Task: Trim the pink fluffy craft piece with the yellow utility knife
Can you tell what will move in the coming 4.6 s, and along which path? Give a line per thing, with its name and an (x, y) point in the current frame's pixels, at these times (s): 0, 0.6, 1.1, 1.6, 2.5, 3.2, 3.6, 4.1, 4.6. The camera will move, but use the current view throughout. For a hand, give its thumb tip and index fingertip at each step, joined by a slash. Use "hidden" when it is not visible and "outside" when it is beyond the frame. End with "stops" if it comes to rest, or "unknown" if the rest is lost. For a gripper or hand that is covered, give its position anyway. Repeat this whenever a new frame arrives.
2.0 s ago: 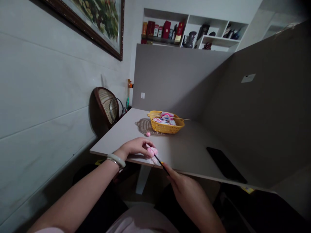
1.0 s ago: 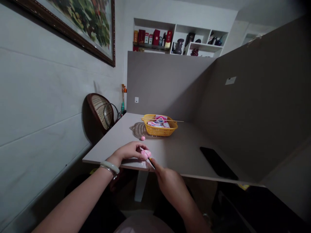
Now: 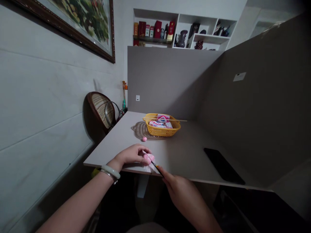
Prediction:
right hand: (168, 180)/(157, 165) (167, 176)/(155, 163) (164, 174)/(155, 161) (162, 173)/(155, 160) (163, 173)/(154, 161) (165, 182)/(156, 166) (167, 184)/(156, 167) stops

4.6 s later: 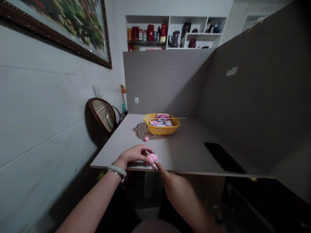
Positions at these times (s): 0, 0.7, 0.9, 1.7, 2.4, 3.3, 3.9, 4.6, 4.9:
yellow utility knife: (155, 164) (162, 169) (157, 167) (158, 167) (155, 164) (157, 166) (158, 170) (157, 170) (156, 165)
left hand: (152, 164)/(155, 156) (152, 165)/(155, 156) (151, 164)/(155, 156) (152, 164)/(154, 155) (152, 164)/(155, 155) (151, 160)/(148, 157) stops
right hand: (171, 181)/(159, 162) (172, 182)/(161, 166) (170, 179)/(159, 163) (170, 178)/(159, 163) (170, 178)/(158, 162) (170, 180)/(157, 163) (173, 190)/(159, 170) (174, 193)/(159, 172) (171, 183)/(158, 164)

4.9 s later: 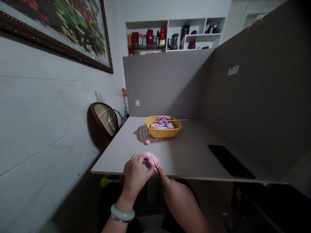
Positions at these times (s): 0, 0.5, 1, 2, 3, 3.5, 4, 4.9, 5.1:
yellow utility knife: (157, 170) (157, 170) (160, 176) (157, 169) (160, 174) (157, 170) (158, 172) (159, 173) (156, 169)
right hand: (173, 189)/(159, 169) (173, 191)/(159, 171) (175, 197)/(161, 176) (174, 191)/(160, 171) (172, 189)/(159, 171) (169, 190)/(158, 169) (170, 192)/(159, 172) (173, 190)/(159, 171) (173, 189)/(159, 170)

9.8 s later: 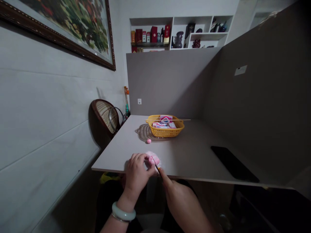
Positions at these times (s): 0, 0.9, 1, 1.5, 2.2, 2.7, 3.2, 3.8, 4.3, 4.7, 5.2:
right hand: (176, 192)/(161, 170) (172, 186)/(159, 165) (172, 187)/(160, 168) (177, 195)/(162, 172) (177, 193)/(162, 173) (174, 189)/(160, 168) (171, 185)/(158, 165) (175, 190)/(161, 170) (175, 188)/(160, 167) stops

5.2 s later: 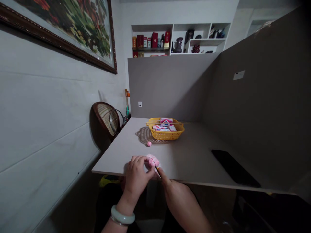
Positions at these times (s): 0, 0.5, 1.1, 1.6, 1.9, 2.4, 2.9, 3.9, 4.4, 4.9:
yellow utility knife: (157, 170) (161, 175) (157, 170) (157, 171) (158, 171) (158, 170) (161, 174) (160, 173) (161, 176) (163, 178)
right hand: (174, 190)/(160, 169) (177, 194)/(161, 173) (175, 190)/(160, 169) (175, 190)/(160, 168) (175, 190)/(160, 169) (174, 189)/(160, 169) (178, 193)/(162, 172) (175, 192)/(161, 172) (176, 196)/(161, 174) (178, 196)/(163, 175)

